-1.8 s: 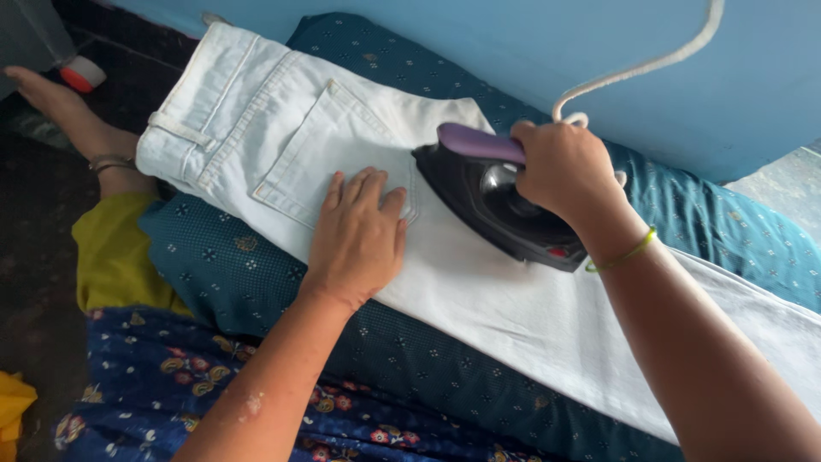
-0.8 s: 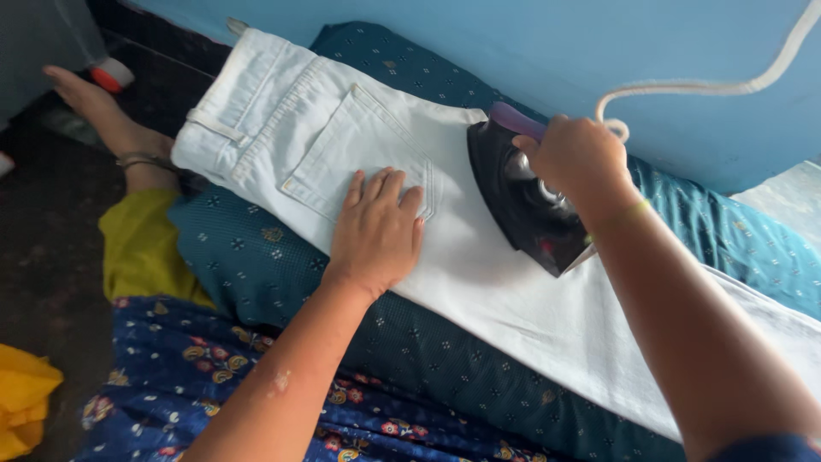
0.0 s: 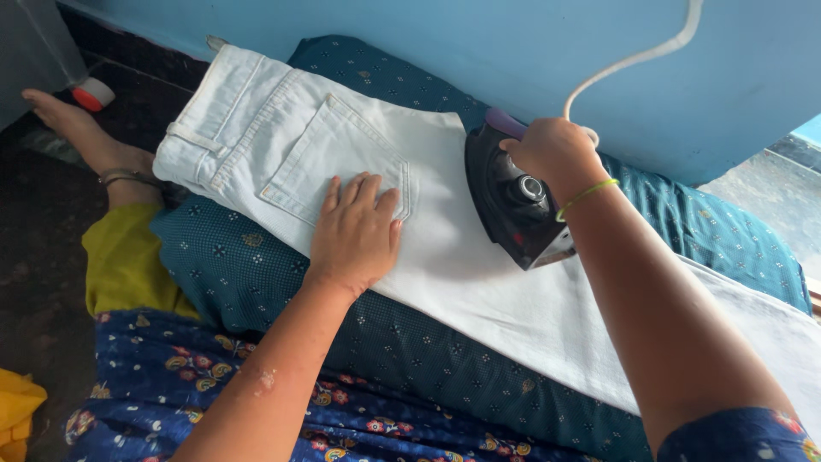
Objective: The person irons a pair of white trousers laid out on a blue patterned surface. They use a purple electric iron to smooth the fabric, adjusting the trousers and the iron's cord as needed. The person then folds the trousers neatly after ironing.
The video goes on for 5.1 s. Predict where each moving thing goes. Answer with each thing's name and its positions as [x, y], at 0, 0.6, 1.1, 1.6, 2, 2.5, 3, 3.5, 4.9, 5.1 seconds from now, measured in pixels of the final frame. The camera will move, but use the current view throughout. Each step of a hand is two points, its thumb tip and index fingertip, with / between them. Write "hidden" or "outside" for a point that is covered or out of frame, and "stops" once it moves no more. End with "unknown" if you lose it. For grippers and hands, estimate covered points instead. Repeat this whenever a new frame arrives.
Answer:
purple and black electric iron: [516, 190] [509, 186] [521, 197] [597, 234] [559, 240] [545, 167] [530, 181] [571, 189] [618, 184] [618, 184]
white iron power cord: [616, 67] [616, 67] [616, 67] [616, 67] [616, 67] [616, 67] [616, 67] [616, 67] [703, 152] [720, 158]
left hand: [401, 224]/[393, 190] [401, 225]/[392, 191] [404, 224]/[395, 191] [516, 206]/[503, 174] [545, 184]/[532, 131] [508, 123]/[507, 113] [501, 133]/[494, 126] [521, 162]/[516, 147] [592, 220]/[579, 208] [580, 189]/[574, 195]
right hand: [504, 148]/[541, 160] [503, 148]/[536, 155] [515, 147]/[542, 163] [607, 166]/[600, 172] [638, 261]/[640, 259] [634, 263]/[631, 259] [630, 263]/[636, 260] [625, 253]/[629, 243] [605, 182]/[596, 189] [619, 190]/[606, 194]

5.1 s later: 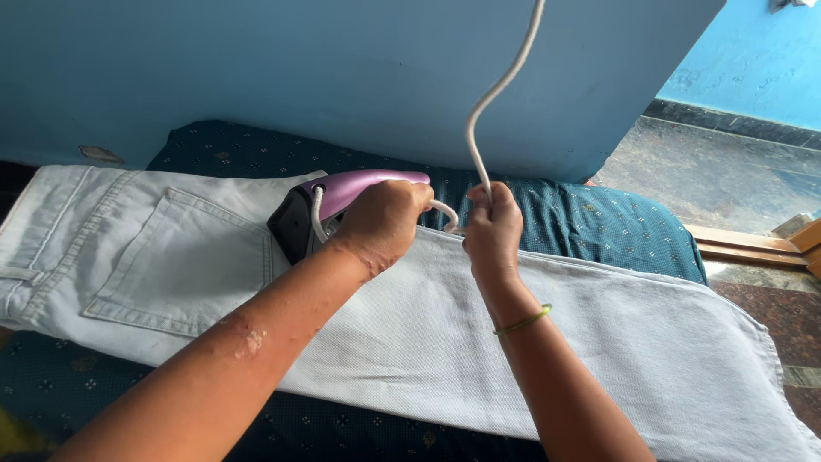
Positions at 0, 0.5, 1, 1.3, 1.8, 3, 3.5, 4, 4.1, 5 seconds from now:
purple and black electric iron: [336, 212] [336, 212] [336, 212] [336, 212] [336, 212] [336, 212] [331, 243] [328, 255] [330, 255] [368, 242]
white iron power cord: [475, 154] [570, 190] [525, 174] [398, 133] [487, 149] [515, 176] [529, 164] [535, 144] [548, 151] [411, 124]
left hand: [425, 203]/[425, 209] [418, 191]/[419, 198] [448, 171]/[457, 183] [459, 176]/[459, 191] [447, 196]/[439, 195] [365, 234]/[361, 228] [349, 222]/[352, 214] [375, 224]/[367, 221] [371, 219]/[365, 215] [398, 192]/[384, 181]
right hand: [476, 191]/[466, 197] [497, 209]/[497, 204] [492, 187]/[479, 189] [460, 208]/[480, 196] [485, 198]/[479, 202] [551, 177]/[545, 186] [589, 149]/[570, 161] [638, 103]/[598, 118] [650, 108]/[607, 128] [548, 306]/[554, 280]

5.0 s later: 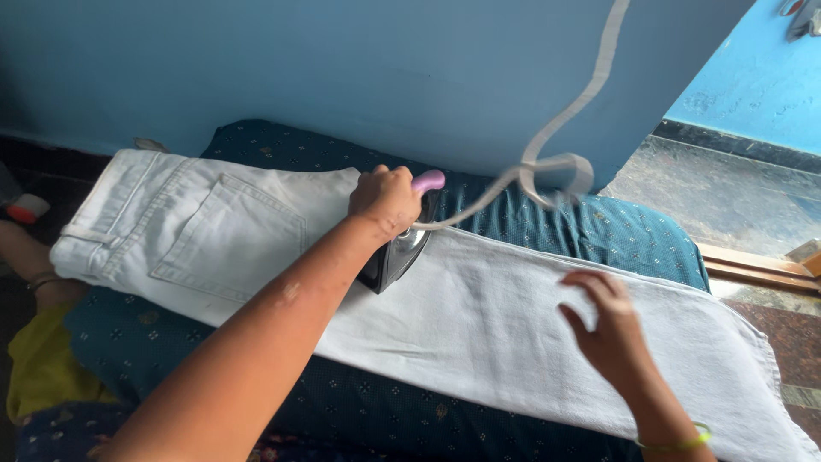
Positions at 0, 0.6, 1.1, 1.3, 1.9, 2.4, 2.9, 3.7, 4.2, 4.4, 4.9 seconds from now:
purple and black electric iron: [398, 231] [391, 196] [422, 194] [429, 193] [437, 195] [426, 199] [427, 216] [384, 197] [377, 235] [370, 196] [348, 216]
left hand: [419, 195]/[406, 184] [382, 173]/[385, 164] [408, 169]/[405, 166] [414, 177]/[414, 167] [427, 178]/[424, 174] [388, 207]/[387, 207] [437, 181]/[420, 178] [340, 231]/[338, 206] [334, 220]/[327, 195] stops
right hand: [553, 308]/[559, 283] [542, 320]/[541, 302] [544, 322]/[545, 305] [544, 321]/[546, 307] [529, 320]/[531, 283] [523, 319]/[528, 282] [526, 318]/[529, 280] [425, 186]/[419, 143] [443, 211]/[451, 204] [428, 172]/[430, 163] [421, 204]/[423, 196]

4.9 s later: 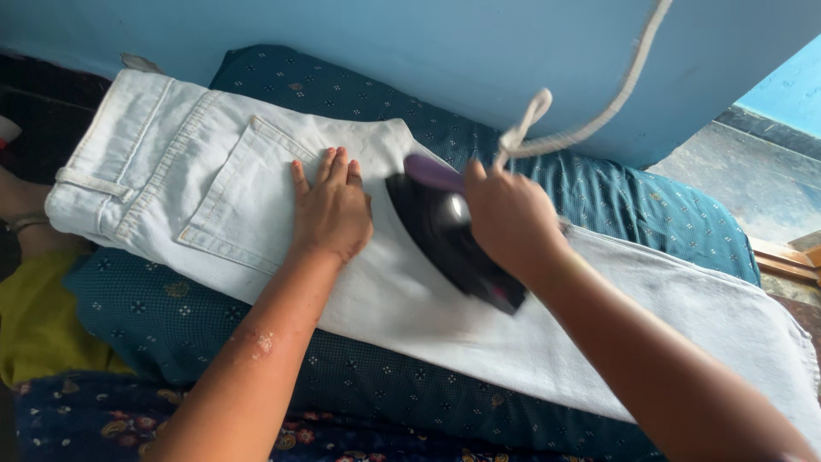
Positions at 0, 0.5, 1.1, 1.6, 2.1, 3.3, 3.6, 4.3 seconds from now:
purple and black electric iron: [455, 234] [472, 275] [467, 232] [473, 210] [457, 195] [471, 307] [445, 233] [466, 250]
left hand: [366, 197]/[353, 164] [368, 203]/[353, 166] [380, 209]/[368, 175] [374, 207]/[367, 173] [373, 203]/[366, 171] [361, 180]/[346, 155] [359, 168]/[346, 146] [365, 176]/[354, 161]
right hand: [482, 193]/[485, 183] [460, 228]/[492, 221] [456, 188]/[485, 186] [474, 179]/[491, 161] [481, 157]/[482, 145] [491, 273]/[491, 263] [467, 212]/[453, 189] [492, 226]/[481, 206]

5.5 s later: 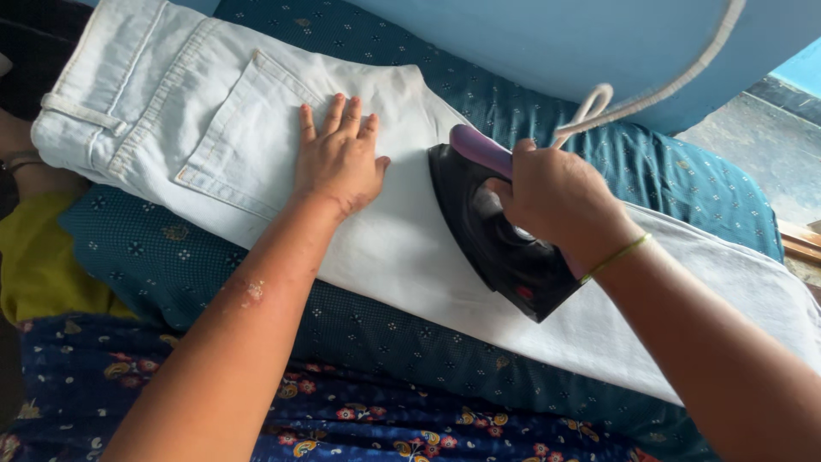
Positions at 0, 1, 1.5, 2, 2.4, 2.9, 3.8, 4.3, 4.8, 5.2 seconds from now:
purple and black electric iron: [500, 228] [491, 146] [486, 165] [480, 176] [410, 109] [419, 114] [452, 153] [474, 149] [486, 193] [481, 175]
left hand: [386, 160]/[372, 118] [388, 153]/[375, 112] [389, 152]/[374, 111] [361, 126]/[341, 77] [356, 130]/[326, 70] [352, 132]/[327, 67] [371, 150]/[353, 113] stops
right hand: [493, 179]/[531, 168] [486, 106]/[512, 91] [513, 125]/[514, 103] [485, 146]/[482, 117] [433, 72]/[424, 48] [442, 71]/[439, 47] [438, 104]/[481, 97] [455, 99]/[493, 98] [466, 139]/[508, 133] [462, 125]/[503, 123]

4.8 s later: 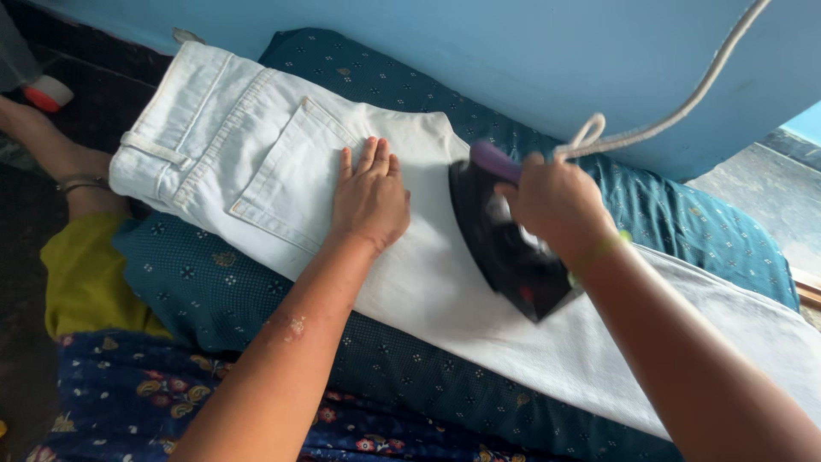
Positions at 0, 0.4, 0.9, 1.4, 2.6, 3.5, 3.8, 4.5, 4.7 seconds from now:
purple and black electric iron: [513, 237] [510, 220] [511, 205] [522, 244] [526, 254] [490, 272] [485, 279] [594, 357] [622, 384]
white trousers: [436, 254] [436, 254] [436, 254] [436, 254] [436, 254] [436, 254] [436, 254] [434, 225] [416, 230]
left hand: [405, 191]/[389, 154] [408, 193]/[388, 153] [406, 192]/[383, 150] [407, 192]/[384, 150] [398, 186]/[389, 150] [381, 181]/[382, 146] [240, 172]/[177, 117] [168, 80]/[130, 44] [148, 116]/[121, 88]
right hand: [497, 185]/[537, 182] [494, 172]/[533, 173] [493, 159]/[531, 162] [505, 197]/[546, 196] [535, 220]/[544, 200] [517, 238]/[513, 226] [510, 251]/[494, 232] [632, 362]/[639, 328] [645, 383]/[641, 349]

